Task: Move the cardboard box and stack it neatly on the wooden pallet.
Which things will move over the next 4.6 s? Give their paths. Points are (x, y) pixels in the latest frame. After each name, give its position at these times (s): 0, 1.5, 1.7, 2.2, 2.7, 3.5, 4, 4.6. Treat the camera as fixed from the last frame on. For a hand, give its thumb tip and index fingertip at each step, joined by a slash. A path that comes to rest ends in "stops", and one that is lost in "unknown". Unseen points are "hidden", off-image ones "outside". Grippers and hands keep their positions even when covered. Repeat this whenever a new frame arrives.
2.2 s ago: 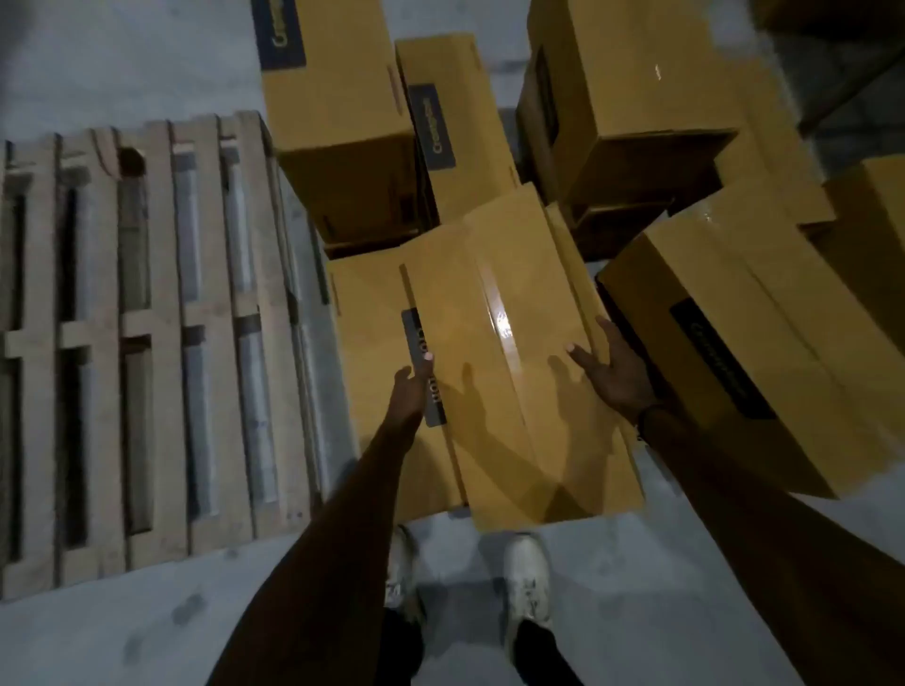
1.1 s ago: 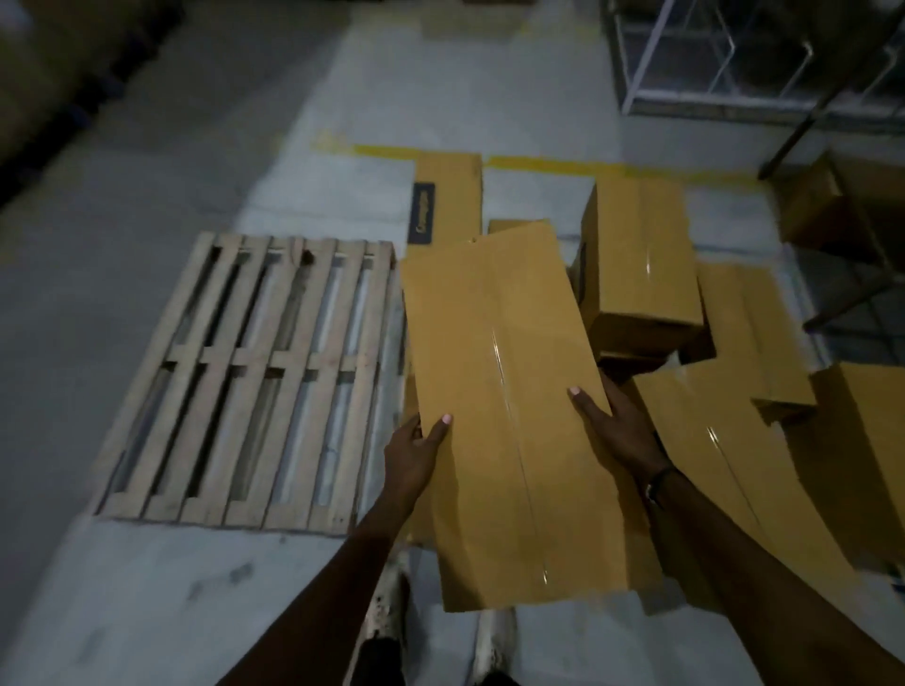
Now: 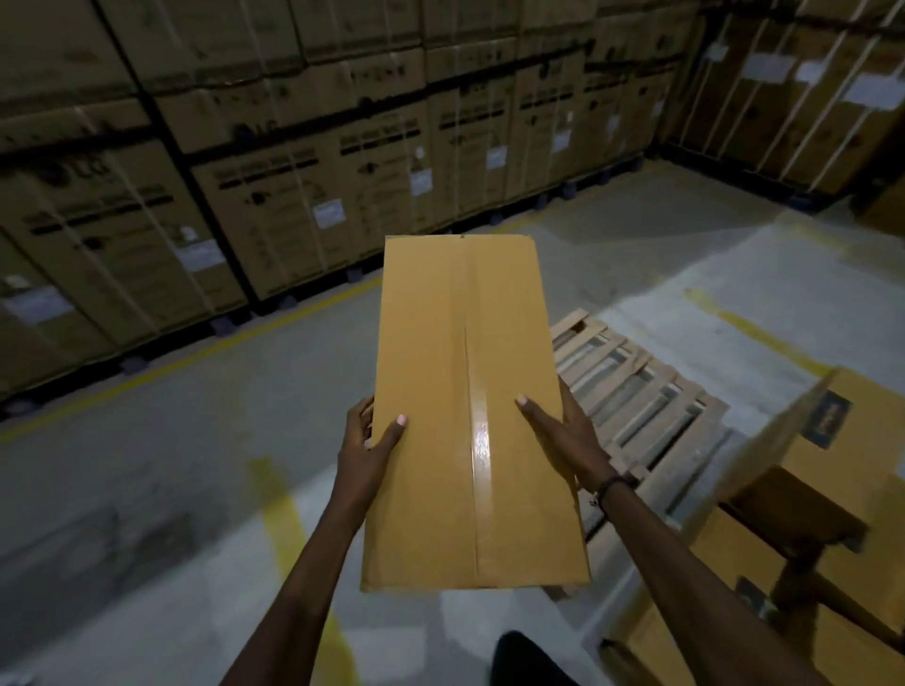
taped brown cardboard box: (471, 410) (465, 218) (491, 211) (547, 235) (570, 286) (572, 333) (571, 324) (569, 322)
left hand: (403, 415)/(380, 395) (424, 180)/(423, 179) (451, 173)/(450, 172) (519, 203)/(517, 200) (548, 263)/(545, 262) (547, 317)/(543, 313) (532, 319)/(534, 317) (520, 320)/(524, 319)
right hand: (520, 399)/(541, 370) (472, 190)/(500, 208) (496, 186)/(520, 199) (558, 211)/(580, 230) (583, 270)/(598, 289) (580, 334)/(592, 344) (566, 340)/(576, 354) (556, 353)/(564, 360)

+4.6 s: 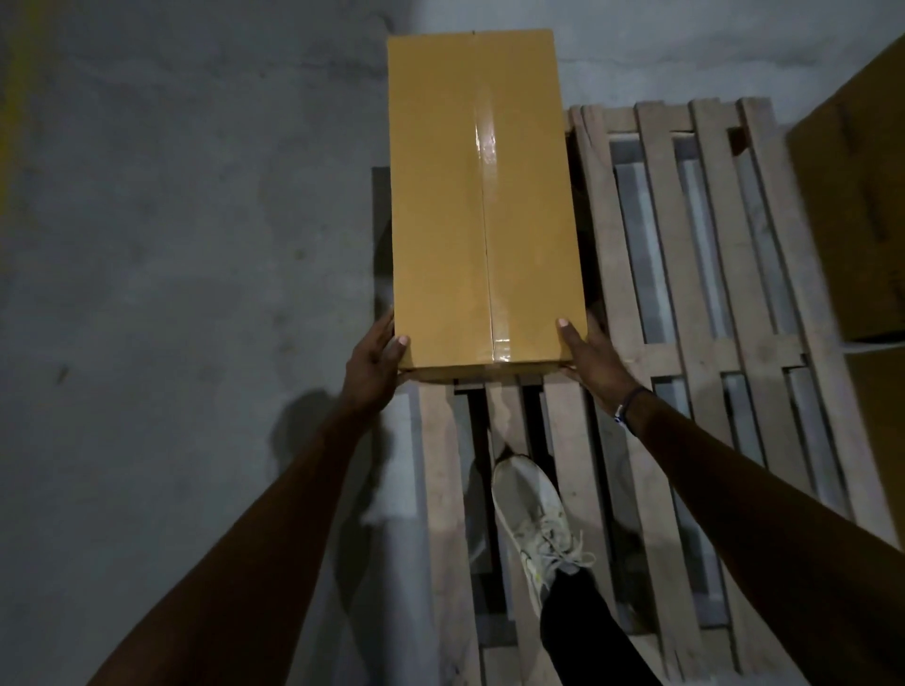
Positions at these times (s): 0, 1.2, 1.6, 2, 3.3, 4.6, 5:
left hand: (409, 335)/(399, 305) (145, 531)/(97, 393) unknown
right hand: (560, 320)/(569, 307) outside unknown

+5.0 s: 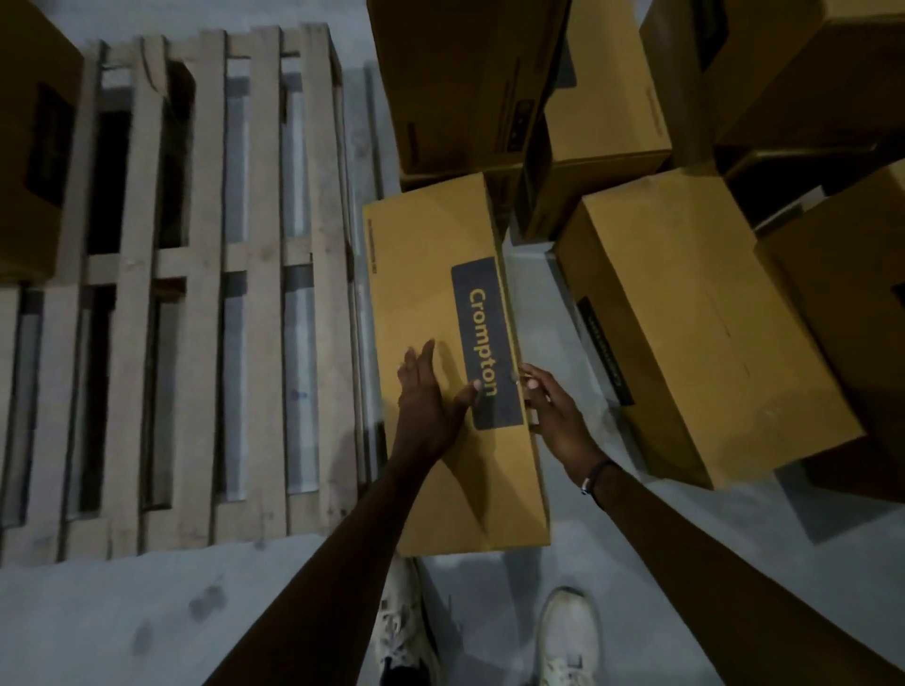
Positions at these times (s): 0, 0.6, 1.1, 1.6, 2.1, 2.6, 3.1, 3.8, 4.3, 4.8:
taped brown cardboard box: (452, 361) (425, 372) (432, 384) (317, 513) hidden hidden hidden hidden hidden outside
left hand: (481, 383)/(426, 342) (443, 379)/(371, 336) (404, 381)/(344, 333) unknown
right hand: (523, 380)/(515, 366) (484, 355)/(508, 357) (502, 388)/(528, 378) (481, 449)/(522, 333) unknown

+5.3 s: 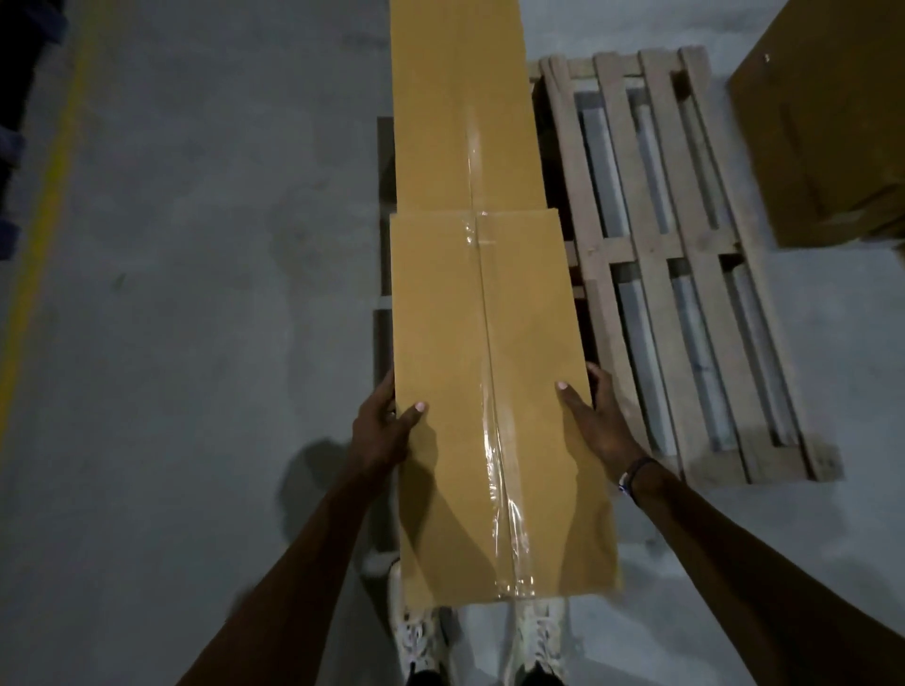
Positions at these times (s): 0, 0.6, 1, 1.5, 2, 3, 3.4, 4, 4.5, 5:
taped brown cardboard box: (493, 403) (489, 389) (487, 386) (452, 357) stops
left hand: (426, 400)/(411, 367) (430, 380)/(411, 355) (427, 383)/(411, 359) (422, 387)/(385, 362) (426, 484)/(349, 397) unknown
right hand: (561, 381)/(586, 361) (547, 369)/(568, 349) (543, 371)/(565, 351) (568, 368)/(592, 346) (836, 388)/(806, 357) unknown

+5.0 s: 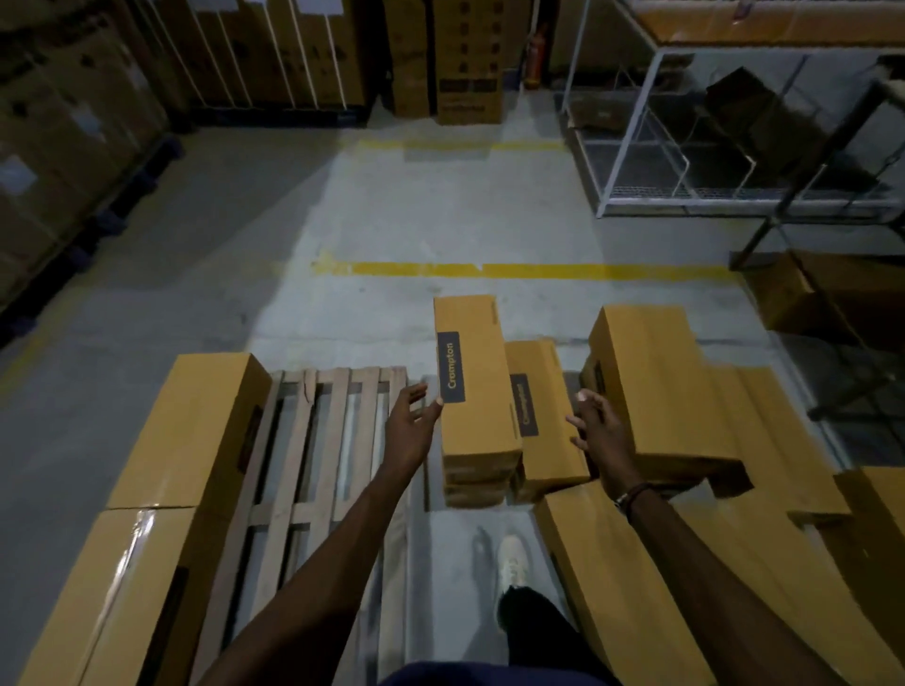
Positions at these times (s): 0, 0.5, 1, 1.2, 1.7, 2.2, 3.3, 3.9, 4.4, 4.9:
taped brown cardboard box: (475, 385) (475, 385) (475, 386) (471, 389) (463, 390) (471, 381) (465, 397) (460, 393) (416, 375) (266, 510)
left hand: (441, 398)/(428, 387) (459, 348)/(447, 345) (472, 361)/(453, 352) (468, 364)/(449, 353) (469, 364)/(438, 351) (474, 354)/(444, 343) (463, 358)/(425, 362) (438, 353)/(411, 350) (351, 358)/(333, 358) (109, 595)/(97, 585)
right hand: (579, 399)/(576, 394) (527, 347)/(527, 345) (511, 369)/(506, 369) (502, 367)/(499, 370) (497, 367)/(492, 365) (502, 354)/(501, 348) (501, 371)/(517, 371) (491, 366)/(494, 362) (436, 313)/(440, 301) (264, 441)/(265, 407)

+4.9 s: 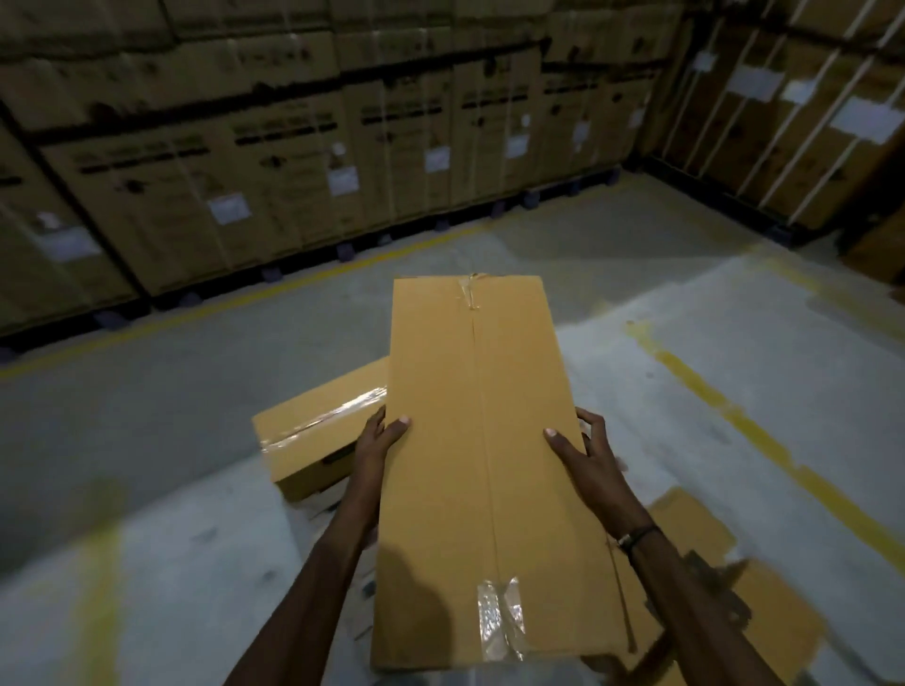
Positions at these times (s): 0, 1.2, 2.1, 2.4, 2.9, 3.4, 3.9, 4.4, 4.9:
taped brown cardboard box: (486, 464) (256, 315) (372, 284) (415, 317) (473, 359) (490, 393) (491, 404) stops
left hand: (410, 422)/(405, 408) (198, 275)/(207, 264) (351, 240)/(373, 244) (401, 271)/(416, 269) (461, 327)/(471, 322) (477, 368)/(484, 360) (474, 381)/(479, 373) (470, 386)/(477, 374) (452, 399)/(465, 386)
right hand: (548, 432)/(566, 411) (301, 290)/(340, 281) (391, 281)/(437, 299) (446, 325)/(473, 330) (497, 362)/(526, 380) (511, 403)/(532, 417) (507, 420)/(525, 427) (510, 422)/(527, 430) (490, 433)/(502, 439)

